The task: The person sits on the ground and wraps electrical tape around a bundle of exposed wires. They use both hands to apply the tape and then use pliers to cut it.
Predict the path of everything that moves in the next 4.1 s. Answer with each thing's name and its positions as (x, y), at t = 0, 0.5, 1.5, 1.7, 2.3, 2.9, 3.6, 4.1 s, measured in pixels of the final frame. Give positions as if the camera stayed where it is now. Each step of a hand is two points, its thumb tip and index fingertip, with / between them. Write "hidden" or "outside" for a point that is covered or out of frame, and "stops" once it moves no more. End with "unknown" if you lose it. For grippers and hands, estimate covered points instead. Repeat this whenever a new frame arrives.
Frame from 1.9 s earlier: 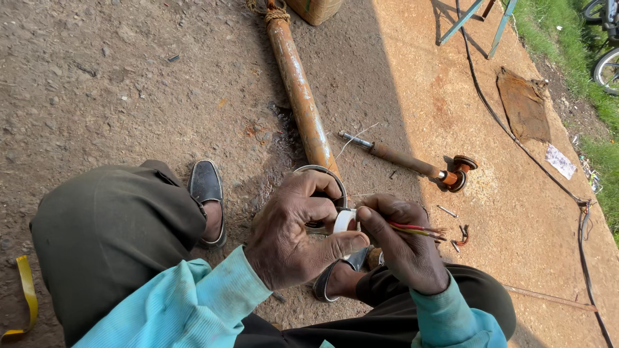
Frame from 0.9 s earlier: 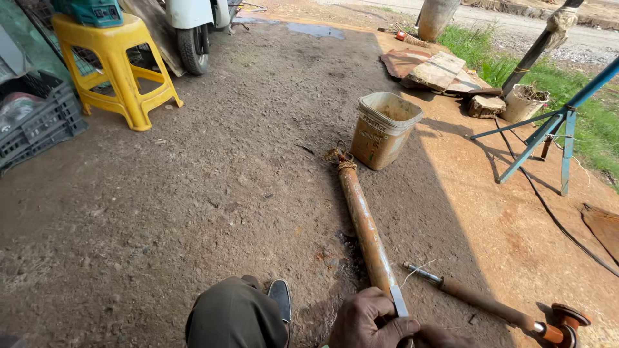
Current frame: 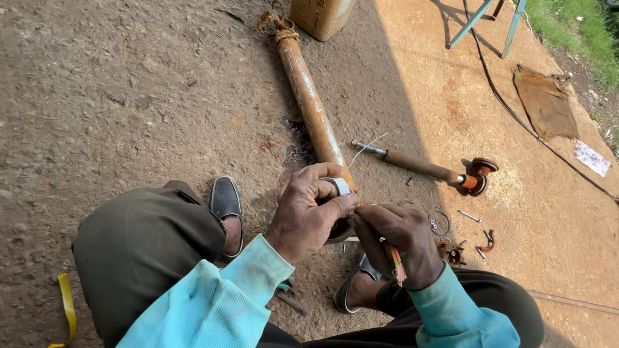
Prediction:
white electrical tape roll: (338, 188) (351, 218) (336, 194) (348, 235) (341, 192) (346, 225) (346, 229) (337, 191)
bundle of colored wires: (387, 246) (397, 234) (385, 249) (385, 247) (388, 242) (392, 221) (376, 223) (385, 226)
left hand: (355, 205)/(347, 207) (363, 252)/(358, 223) (358, 212)/(343, 206) (354, 205)/(347, 208) (360, 214)/(351, 202) (359, 245)/(345, 224) (340, 198)/(336, 212) (355, 213)/(341, 195)
right hand: (355, 225)/(354, 216) (365, 218)/(356, 221) (356, 231)/(355, 224) (352, 227)/(356, 215) (361, 231)/(354, 220) (362, 215)/(355, 218) (355, 218)/(356, 210) (360, 221)/(354, 212)

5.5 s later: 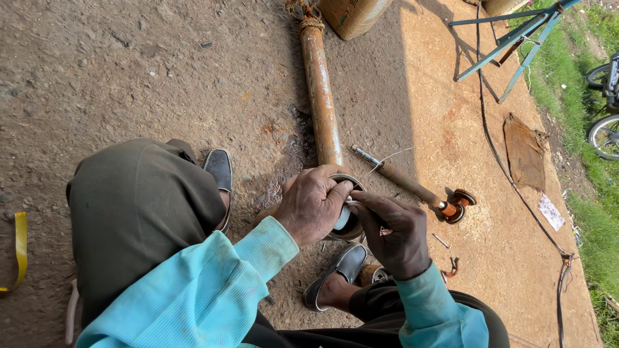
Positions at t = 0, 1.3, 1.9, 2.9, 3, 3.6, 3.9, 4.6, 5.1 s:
white electrical tape roll: (341, 217) (356, 208) (342, 217) (337, 208) (338, 213) (335, 205) (336, 209) (330, 202) (334, 187)
bundle of colored wires: (376, 218) (378, 196) (373, 216) (368, 222) (369, 215) (364, 201) (363, 201) (364, 197) (361, 207)
left hand: (349, 185)/(343, 184) (357, 231)/(351, 213) (349, 189)/(340, 199) (350, 193)/(335, 205) (348, 191)/(338, 201) (341, 220)/(323, 214) (343, 218)/(326, 217) (335, 206)/(318, 216) (345, 218)/(332, 179)
right hand: (355, 206)/(357, 194) (354, 194)/(345, 198) (353, 208)/(353, 198) (348, 211)/(350, 205) (349, 207)/(351, 198) (346, 200)/(347, 193) (347, 200)/(347, 193) (346, 195)/(336, 189) (340, 212)/(333, 194)

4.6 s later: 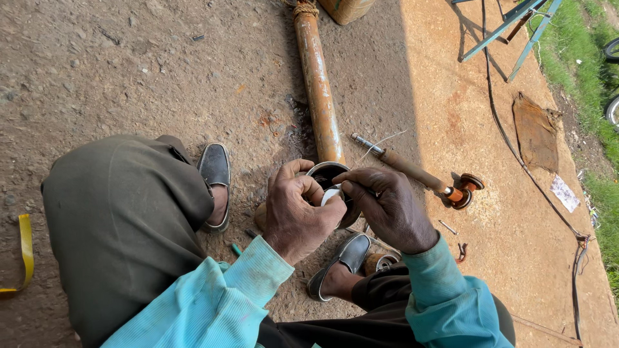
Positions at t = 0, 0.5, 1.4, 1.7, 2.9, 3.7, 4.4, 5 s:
white electrical tape roll: (331, 196) (333, 181) (339, 204) (334, 198) (335, 176) (343, 204) (334, 172) (344, 203)
bundle of colored wires: (366, 190) (362, 201) (365, 193) (364, 185) (366, 206) (369, 188) (368, 201) (369, 195)
left hand: (336, 200)/(319, 210) (345, 212)/(331, 172) (336, 185)/(344, 187) (345, 218)/(324, 208) (351, 201)/(341, 185) (340, 191)/(330, 186) (349, 196)/(336, 177) (341, 187)/(338, 190)
right hand: (347, 189)/(337, 183) (340, 206)/(333, 188) (347, 196)/(346, 182) (347, 185)/(345, 176) (348, 205)/(347, 197) (353, 188)/(351, 180) (356, 199)/(350, 193) (351, 196)/(351, 186)

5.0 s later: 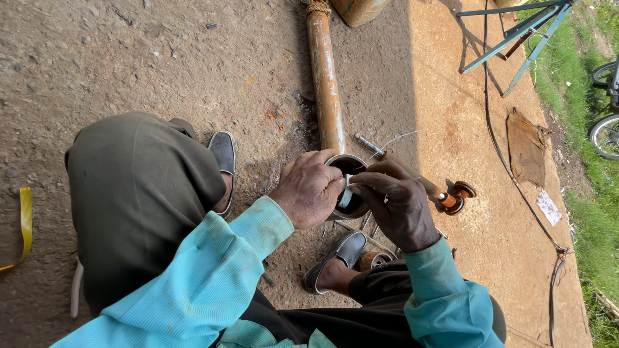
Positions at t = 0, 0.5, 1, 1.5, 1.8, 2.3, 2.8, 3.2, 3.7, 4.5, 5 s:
white electrical tape roll: (345, 197) (346, 191) (339, 171) (346, 197) (347, 198) (345, 199) (338, 198) (334, 189) (331, 185) (325, 184) (329, 162)
bundle of colored wires: (371, 190) (371, 181) (373, 203) (374, 200) (371, 195) (370, 184) (369, 182) (365, 177) (363, 176) (362, 180) (356, 193)
left hand: (343, 181)/(340, 185) (353, 198)/(342, 206) (356, 190)/(344, 184) (351, 184)/(345, 193) (350, 182)/(349, 184) (343, 193)/(333, 183) (342, 206)/(326, 207) (340, 198)/(322, 200) (336, 195)/(317, 199) (326, 174)/(304, 182) (347, 184)/(342, 163)
right hand: (354, 190)/(354, 180) (356, 178)/(351, 173) (354, 197)/(351, 192) (354, 193)/(357, 180) (354, 194)/(353, 183) (355, 186)/(352, 178) (351, 182)/(349, 176) (346, 177)/(340, 176) (346, 175)/(340, 173) (345, 182)/(340, 175) (344, 189)/(343, 182)

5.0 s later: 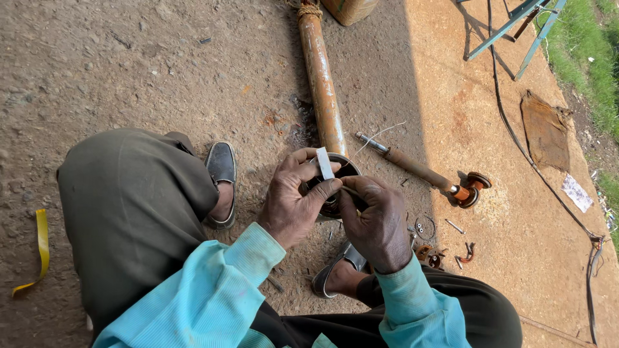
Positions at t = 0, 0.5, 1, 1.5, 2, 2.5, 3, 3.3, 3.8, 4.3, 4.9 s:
white electrical tape roll: (324, 163) (285, 69) (314, 128) (319, 135) (320, 136) (318, 132) (310, 122) (301, 148) (337, 223) (376, 220) (379, 221)
bundle of colored wires: (352, 192) (345, 206) (351, 210) (349, 203) (348, 198) (368, 215) (384, 195) (376, 205) (377, 211) (385, 217) (384, 217)
left hand: (342, 184)/(337, 164) (322, 93)/(307, 90) (328, 144)/(319, 140) (327, 153)/(319, 152) (329, 154)/(322, 150) (326, 150)/(326, 150) (317, 142)/(314, 144) (308, 172)/(309, 168) (339, 253)/(350, 231) (378, 232)/(384, 225) (378, 227)/(383, 224)
right hand: (341, 189)/(339, 182) (336, 197)/(339, 190) (333, 200)/(336, 196) (335, 198)/(335, 209) (334, 192)/(337, 203) (369, 231)/(372, 202) (393, 226)/(379, 227) (384, 228)/(381, 222) (400, 203)/(362, 219) (391, 231)/(389, 199) (391, 232)/(385, 213)

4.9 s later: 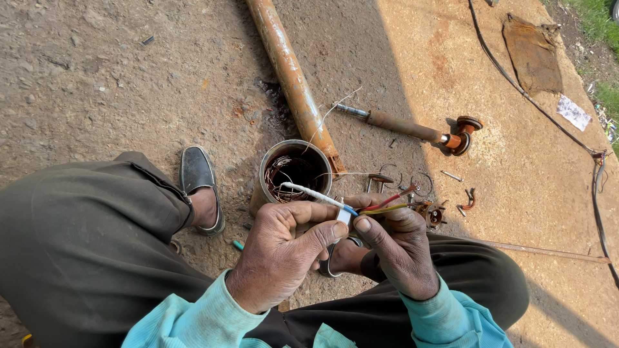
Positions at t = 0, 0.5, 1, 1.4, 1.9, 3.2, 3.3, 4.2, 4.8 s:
white electrical tape roll: (343, 218) (358, 225) (339, 199) (316, 213) hidden (329, 165) (331, 171) (322, 172) (324, 170)
bundle of colored wires: (351, 211) (369, 207) (352, 214) (346, 201) hidden hidden hidden (364, 224) (371, 208)
left hand: (341, 227)/(349, 219) (349, 263)/(367, 226) (348, 202)/(339, 209) (320, 202)/(312, 195) (290, 166)/(281, 169) (331, 189)/(325, 180) (335, 186)/(329, 191) (336, 178)/(327, 201) (339, 201)/(330, 185)
right hand: (362, 224)/(354, 203) (362, 214)/(352, 203) (350, 222)/(350, 209) (339, 210)/(335, 215) (328, 203)/(324, 194) (337, 189)/(334, 180) (339, 197)/(340, 182) (334, 208)/(339, 190) (343, 204)/(338, 186)

